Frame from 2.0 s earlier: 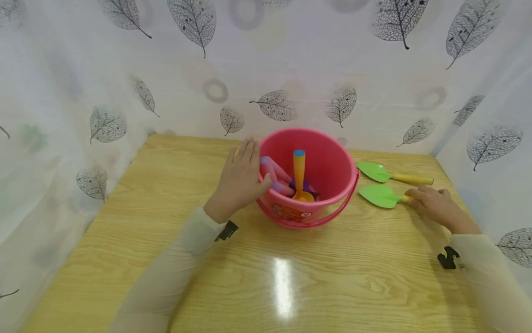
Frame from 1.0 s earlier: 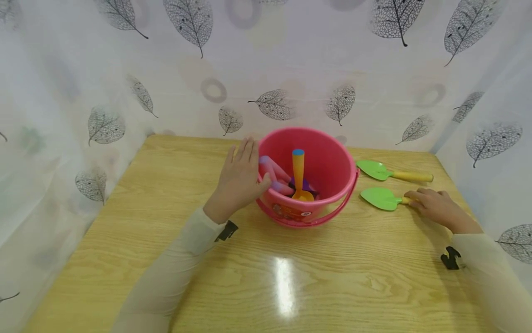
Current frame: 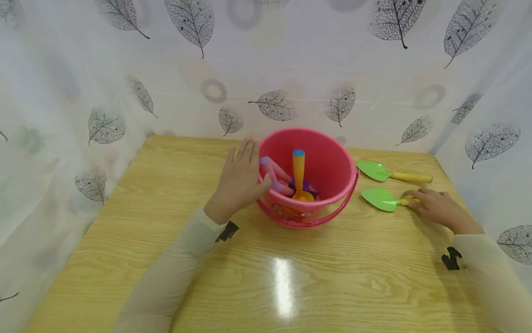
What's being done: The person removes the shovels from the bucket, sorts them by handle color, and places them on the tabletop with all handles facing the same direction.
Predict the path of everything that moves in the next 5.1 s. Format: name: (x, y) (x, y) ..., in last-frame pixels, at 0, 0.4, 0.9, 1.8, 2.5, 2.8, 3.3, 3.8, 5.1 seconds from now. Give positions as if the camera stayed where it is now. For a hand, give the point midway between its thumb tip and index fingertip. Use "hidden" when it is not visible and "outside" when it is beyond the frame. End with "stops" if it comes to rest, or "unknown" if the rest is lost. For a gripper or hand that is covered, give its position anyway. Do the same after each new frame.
green shovel with yellow handle: (401, 202) (370, 199) stops
yellow shovel with yellow handle: (299, 180) (299, 180) (299, 180) (299, 180) (300, 185) (301, 186) (307, 182) (314, 171) (324, 156)
right hand: (406, 201) (414, 182) (378, 152) (300, 172) (296, 178) (298, 175) (304, 173) (315, 161) (334, 148)

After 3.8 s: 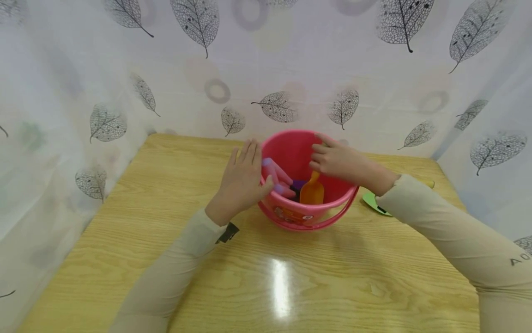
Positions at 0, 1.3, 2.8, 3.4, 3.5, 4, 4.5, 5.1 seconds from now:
yellow shovel with yellow handle: (316, 174) (327, 159) (398, 162) (412, 202) (413, 209) (416, 234) (419, 240) (418, 241)
right hand: (318, 163) (338, 150) (406, 163) (417, 203) (418, 210) (422, 236) (423, 244) (425, 237)

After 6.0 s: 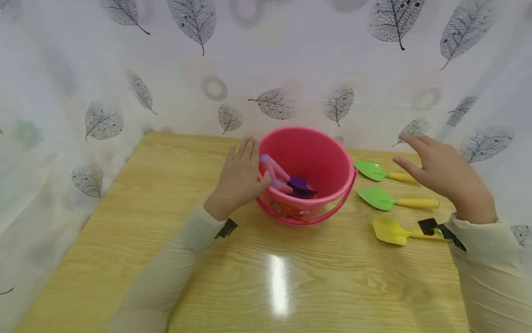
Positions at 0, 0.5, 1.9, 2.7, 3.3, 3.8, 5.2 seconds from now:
purple shovel with pink handle: (284, 175) (284, 175) (284, 175) (284, 175) (285, 175) (286, 168) (286, 149)
right hand: (396, 148) (345, 142) unknown

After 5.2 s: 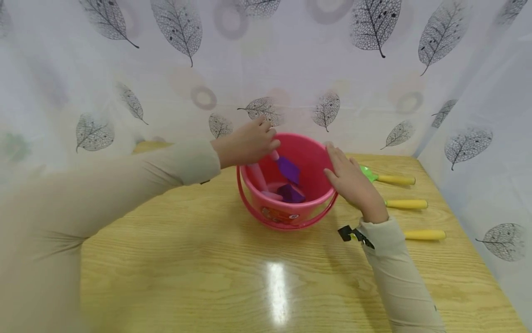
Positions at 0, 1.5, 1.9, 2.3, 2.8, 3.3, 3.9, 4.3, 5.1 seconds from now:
purple shovel with pink handle: (274, 154) (227, 138) (208, 134) (197, 138) (183, 147) (175, 162) (172, 170) stops
left hand: (270, 149) (214, 136) (195, 135) (183, 138) (171, 147) (165, 162) (163, 169) (163, 171) (164, 173)

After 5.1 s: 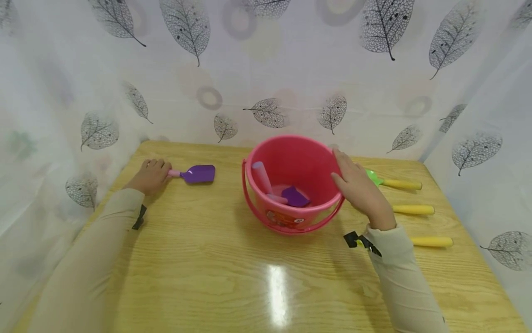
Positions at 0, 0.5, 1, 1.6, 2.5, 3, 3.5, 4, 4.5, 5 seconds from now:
purple shovel with pink handle: (266, 184) (266, 184) (266, 184) (266, 184) (266, 188) (266, 190) (269, 183) (274, 158) (263, 144) (250, 132)
left hand: (169, 173) (169, 174) (174, 168) (215, 144) (282, 192) (275, 189) (267, 164) (263, 148) (255, 133) (234, 128)

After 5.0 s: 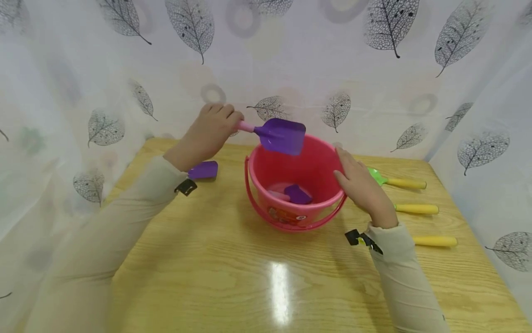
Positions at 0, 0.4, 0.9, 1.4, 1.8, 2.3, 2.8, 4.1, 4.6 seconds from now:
purple shovel with pink handle: (254, 130) (223, 126) (193, 132) (184, 141) (184, 148) (184, 154) stops
left hand: (237, 126) (209, 125) (182, 133) (173, 142) (171, 149) (176, 159) (178, 157) (179, 154) (183, 142)

